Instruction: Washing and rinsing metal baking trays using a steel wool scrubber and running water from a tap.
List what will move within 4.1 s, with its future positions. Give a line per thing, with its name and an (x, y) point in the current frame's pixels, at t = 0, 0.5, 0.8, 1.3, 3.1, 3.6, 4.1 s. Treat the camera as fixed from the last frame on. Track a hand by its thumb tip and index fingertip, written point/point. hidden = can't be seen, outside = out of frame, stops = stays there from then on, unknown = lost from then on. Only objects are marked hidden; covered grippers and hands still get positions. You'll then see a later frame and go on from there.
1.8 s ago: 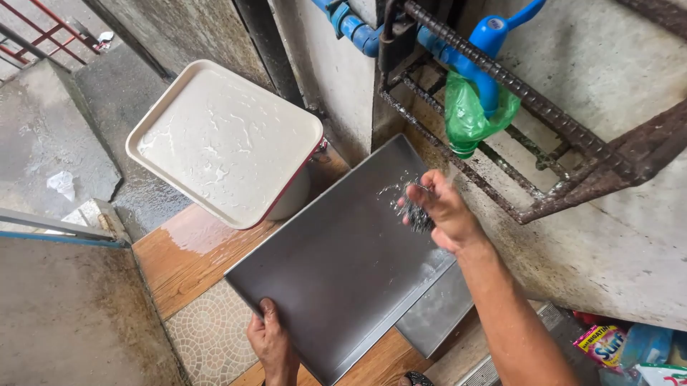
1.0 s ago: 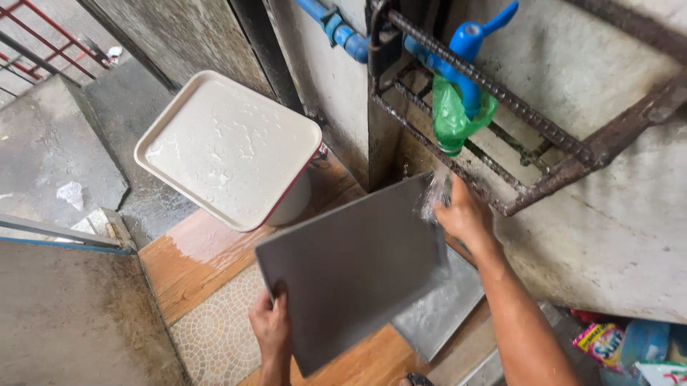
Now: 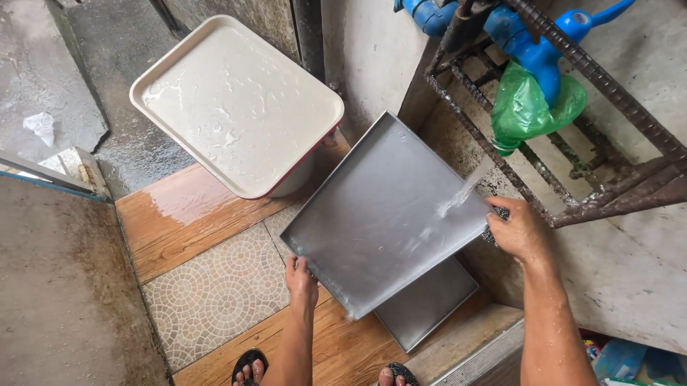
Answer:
metal baking tray: (386, 217) (377, 217) (390, 269) (381, 285) (378, 275) (383, 276) (390, 273)
steel wool scrubber: (494, 225) (481, 230) (491, 240) (508, 258) hidden (428, 249) (379, 271)
left hand: (305, 258)/(301, 252) (270, 263)/(278, 263) (285, 286)/(297, 286) (302, 311)/(289, 277) (324, 308)/(296, 277) (329, 290)/(309, 269) (315, 279)/(312, 282)
right hand: (491, 215)/(485, 200) (483, 221)/(481, 211) (466, 216)/(459, 204) (492, 251)/(492, 231) (382, 224)/(395, 204) (427, 245)/(434, 244) (385, 275)/(373, 264)

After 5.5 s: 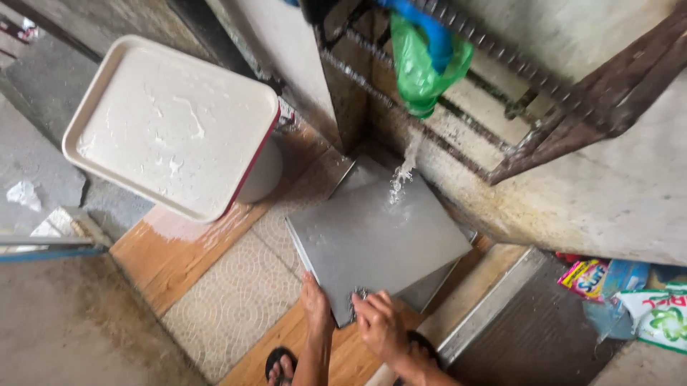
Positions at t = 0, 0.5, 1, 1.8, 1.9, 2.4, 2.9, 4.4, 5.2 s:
metal baking tray: (378, 244) (377, 243) (371, 256) (374, 248) (371, 250) (376, 248) (377, 252) (348, 260) (351, 204)
steel wool scrubber: (359, 301) (338, 284) (436, 228) (409, 218) (430, 209) (433, 210) (435, 211) (410, 209) (441, 171)
left hand: (304, 271)/(329, 270) (305, 272)/(313, 275) (330, 280)/(325, 284) (332, 273)/(331, 288) (330, 273)/(330, 292) (328, 275)/(331, 289) (334, 284)/(332, 302) (279, 306)/(297, 315) (318, 265)/(310, 255)
right hand: (361, 309)/(352, 294) (339, 293)/(329, 279) (440, 224)/(441, 225) (413, 220)/(411, 207) (426, 216)/(425, 218) (417, 213)/(425, 201) (430, 215)/(440, 207) (394, 208)/(420, 199) (414, 166)/(423, 169)

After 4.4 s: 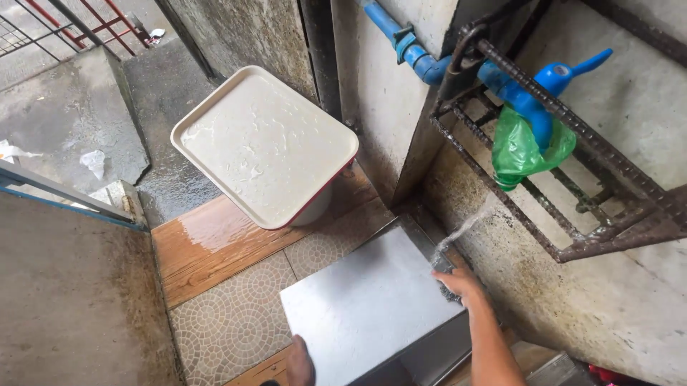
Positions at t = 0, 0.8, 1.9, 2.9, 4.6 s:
metal baking tray: (374, 309) (399, 253) (425, 267) (389, 304) (314, 232)
steel wool scrubber: (447, 277) (499, 245) (546, 287) (477, 243) (401, 289)
left hand: (295, 334)/(306, 350) (348, 303)/(340, 292) (328, 281)/(342, 289) (306, 325)/(304, 315) (215, 173)/(202, 167)
right hand: (432, 270)/(457, 270) (474, 234)/(480, 239) (526, 266)/(528, 271) (465, 248)/(464, 235) (403, 285)/(391, 278)

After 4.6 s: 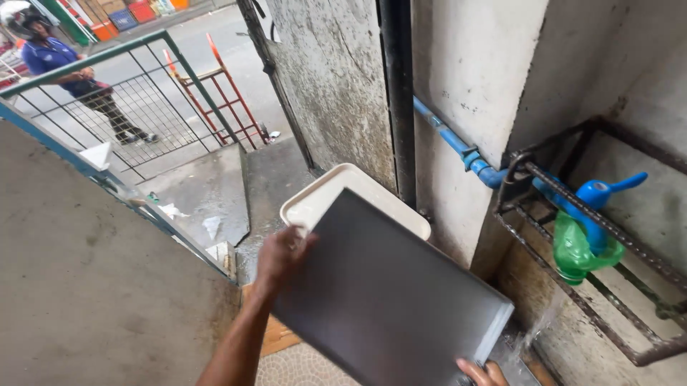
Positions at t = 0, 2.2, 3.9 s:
metal baking tray: (384, 300) (346, 217) (346, 217)
metal baking tray: hidden (500, 370) (408, 342)
steel wool scrubber: (468, 380) outside hidden
left hand: (316, 236)/(306, 231) outside/(440, 376) outside
right hand: (471, 376)/(457, 364) outside/(548, 384) (468, 363)/(470, 353)

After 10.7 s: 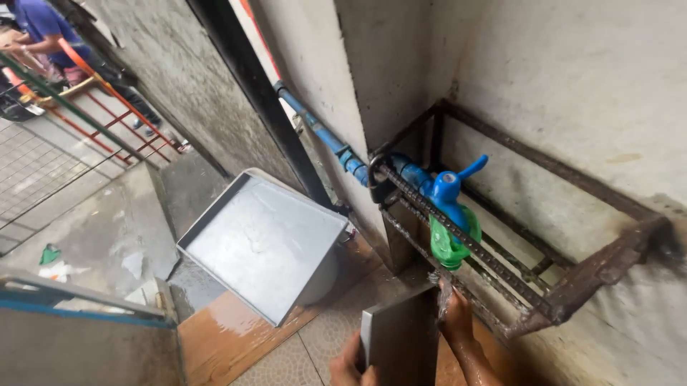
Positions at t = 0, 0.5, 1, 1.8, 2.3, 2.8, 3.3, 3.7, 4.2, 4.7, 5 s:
metal baking tray: (401, 343) (393, 338) (395, 334) (387, 323) (387, 344) (379, 346) (371, 348) (369, 346) (379, 353) (380, 350) (371, 348)
steel wool scrubber: (438, 281) (438, 274) (432, 271) (355, 298) (405, 289) (441, 296) (432, 282) (417, 287) (426, 300) (410, 340) (431, 325)
left hand: (375, 361)/(379, 326) (367, 367)/(373, 350) (375, 383)/(369, 338) (356, 344)/(356, 335) (352, 350)/(361, 335) unknown
right hand: (443, 286)/(438, 284) (440, 286)/(440, 269) (425, 277)/(428, 294) (359, 330)/(359, 293) (403, 303)/(401, 281) (439, 294)/(434, 279) (433, 301)/(429, 277) (412, 303)/(419, 283) (418, 315)/(418, 299) (407, 351)/(403, 339) (425, 332)/(430, 312)

